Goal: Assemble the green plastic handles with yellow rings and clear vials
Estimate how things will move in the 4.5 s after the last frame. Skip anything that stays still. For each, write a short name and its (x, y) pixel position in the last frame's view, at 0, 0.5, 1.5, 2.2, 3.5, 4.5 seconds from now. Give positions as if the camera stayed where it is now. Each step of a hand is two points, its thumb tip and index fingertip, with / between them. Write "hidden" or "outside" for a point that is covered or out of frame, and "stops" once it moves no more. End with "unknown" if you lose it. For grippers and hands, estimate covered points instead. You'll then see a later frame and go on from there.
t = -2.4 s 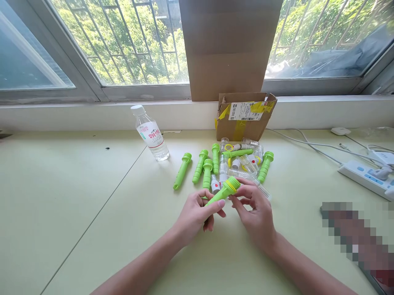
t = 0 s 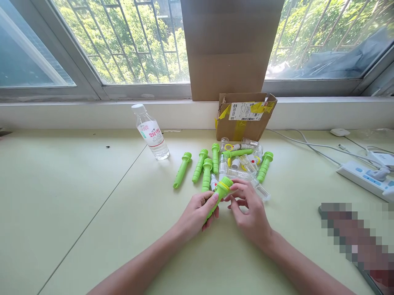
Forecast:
green plastic handle with yellow ring: (215, 201) (215, 203) (214, 205) (210, 203) (205, 195) (213, 199)
small white-capped vial: hidden hidden hidden hidden (222, 215) (246, 188)
left hand: (221, 194)/(221, 209) (223, 195)/(223, 207) (221, 194)/(224, 207) (214, 189)/(221, 199) (207, 185)/(214, 193) (219, 203)/(215, 201)
right hand: (232, 199)/(229, 193) (233, 203)/(229, 193) (236, 202)/(230, 194) (236, 202)/(231, 189) (221, 212)/(218, 213) (256, 184)/(255, 180)

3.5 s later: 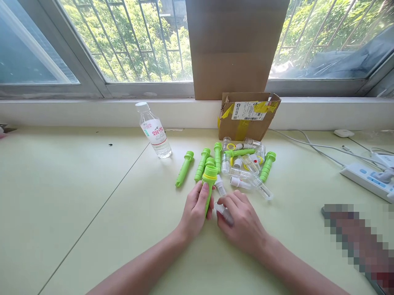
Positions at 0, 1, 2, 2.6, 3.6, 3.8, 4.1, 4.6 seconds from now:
green plastic handle with yellow ring: (207, 193) (215, 199) (218, 203) (208, 198) (205, 190) (201, 187) (210, 196) (205, 191)
small white-capped vial: (224, 214) (248, 187) (248, 195) (229, 175) (235, 185) (232, 184) (238, 204) (234, 201)
clear plastic tube: (262, 188) hidden hidden (259, 184) (250, 185) (244, 188) (241, 204) (239, 202)
left hand: (210, 184)/(216, 191) (221, 202)/(217, 200) (224, 208)/(222, 203) (215, 198)/(212, 202) (210, 194)/(212, 186) (204, 188)/(209, 182) (207, 194)/(216, 191) (203, 190)/(213, 187)
right hand: (223, 211)/(220, 212) (259, 183)/(257, 179) (249, 193)/(247, 188) (260, 190)/(255, 171) (260, 196)/(259, 179) (257, 198)/(248, 184) (243, 210)/(229, 197) (236, 207)/(230, 195)

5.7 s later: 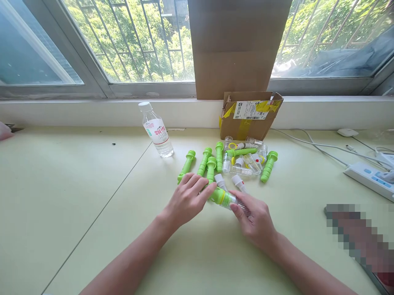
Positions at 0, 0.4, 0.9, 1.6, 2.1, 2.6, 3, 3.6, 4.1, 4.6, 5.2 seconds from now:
green plastic handle with yellow ring: (206, 190) (206, 190) (201, 194) (205, 193) (204, 203) (205, 202) (207, 196) (204, 204) (205, 209) (207, 199) (207, 208)
left hand: (206, 189)/(216, 187) (217, 197)/(217, 193) (209, 192)/(209, 190) (210, 195)/(213, 200) (219, 210)/(217, 209) (214, 208)/(214, 204) (215, 199)/(218, 203) (218, 211)/(215, 205) (217, 217)/(213, 211) (215, 201)/(218, 205) (224, 217)/(216, 211)
right hand: (234, 204)/(229, 194) (235, 203)/(230, 192) (226, 205)/(223, 192) (229, 209)/(227, 194) (236, 202)/(223, 201) (230, 210)/(225, 198) (232, 209)/(228, 197) (239, 201)/(226, 196) (228, 215)/(226, 200) (231, 210)/(231, 200) (239, 203)/(226, 202)

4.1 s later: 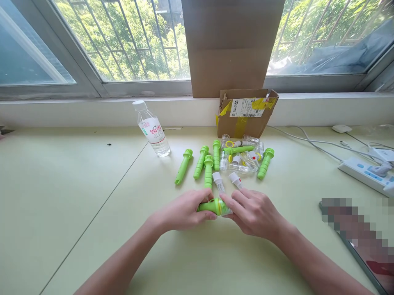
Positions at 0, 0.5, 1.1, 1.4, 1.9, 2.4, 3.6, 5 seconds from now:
green plastic handle with yellow ring: (203, 207) (204, 198) (203, 207) (205, 209) (205, 208) (202, 214) (210, 225) (213, 219)
clear plastic tube: (234, 206) (242, 202) (235, 202) (235, 202) (234, 205) (232, 209) (240, 209) (240, 207)
left hand: (214, 216)/(210, 209) (212, 200)/(215, 204) (221, 215)/(213, 209) (224, 216)/(216, 210) (221, 214)/(214, 209) (215, 224)/(204, 223) (224, 244)/(207, 246) (211, 221)/(211, 228)
right hand: (225, 213)/(223, 198) (228, 208)/(228, 198) (236, 201)/(223, 200) (238, 200)/(221, 195) (234, 207)/(222, 197) (233, 201)/(224, 201) (234, 192)/(239, 199) (249, 197)/(245, 206)

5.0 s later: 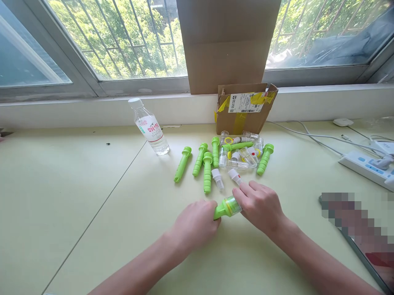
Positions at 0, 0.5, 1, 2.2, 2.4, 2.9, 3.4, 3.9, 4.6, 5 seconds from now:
green plastic handle with yellow ring: (212, 216) (211, 212) (213, 212) (186, 170) (163, 162) (161, 165) (162, 167) (162, 168) (160, 172) (160, 172)
small white-capped vial: hidden hidden hidden (207, 154) (176, 141) (172, 147) (175, 151) stops
clear plastic tube: (239, 203) (241, 204) (241, 205) (208, 153) (177, 141) (172, 147) (175, 151) stops
small white-capped vial: (235, 177) (235, 177) (235, 177) (235, 177) (235, 177) (236, 178) (233, 177) (232, 176) (231, 177) (227, 175)
left hand: (210, 217)/(210, 224) (209, 212)/(211, 215) (208, 211)/(211, 214) (190, 171)/(189, 161) (172, 161)/(165, 156) (163, 167)/(163, 158) (164, 168)/(164, 160) (170, 164)/(168, 161) (197, 177)/(195, 180) (199, 179)/(197, 183)
right hand: (248, 193)/(244, 202) (252, 200)/(245, 202) (254, 204)/(246, 205) (241, 184)/(244, 165) (241, 185)/(242, 167) (239, 184)/(237, 170) (234, 188)/(229, 179) (233, 189)/(228, 180) stops

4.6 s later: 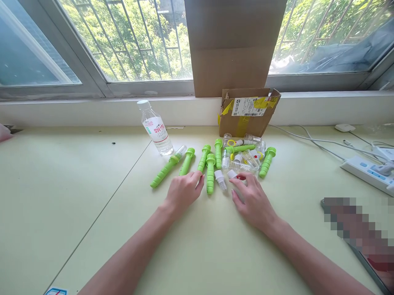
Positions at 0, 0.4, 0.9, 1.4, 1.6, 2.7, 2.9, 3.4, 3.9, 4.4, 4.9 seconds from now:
green plastic handle: (187, 164) (187, 164) (187, 164) (187, 164) (187, 164) (188, 163) (187, 163) (213, 165) (220, 177) (216, 179) (216, 180)
left hand: (200, 177)/(198, 181) (202, 179)/(200, 183) (212, 183)/(207, 185) (210, 181)/(206, 184) (210, 181)/(207, 185) (190, 169)/(186, 165) (189, 168)/(186, 161) (208, 180)/(207, 169) (213, 186)/(210, 178) (210, 184)/(208, 181) (211, 185)/(210, 182)
right hand: (236, 191)/(230, 182) (234, 191)/(227, 180) (235, 179)/(232, 170) (231, 159)/(228, 160) (229, 160)/(227, 162) (246, 171)/(241, 168) (245, 172)/(241, 169) (244, 176)/(244, 171) (244, 178)/(240, 171) (241, 178)/(236, 172) (242, 179)/(236, 173)

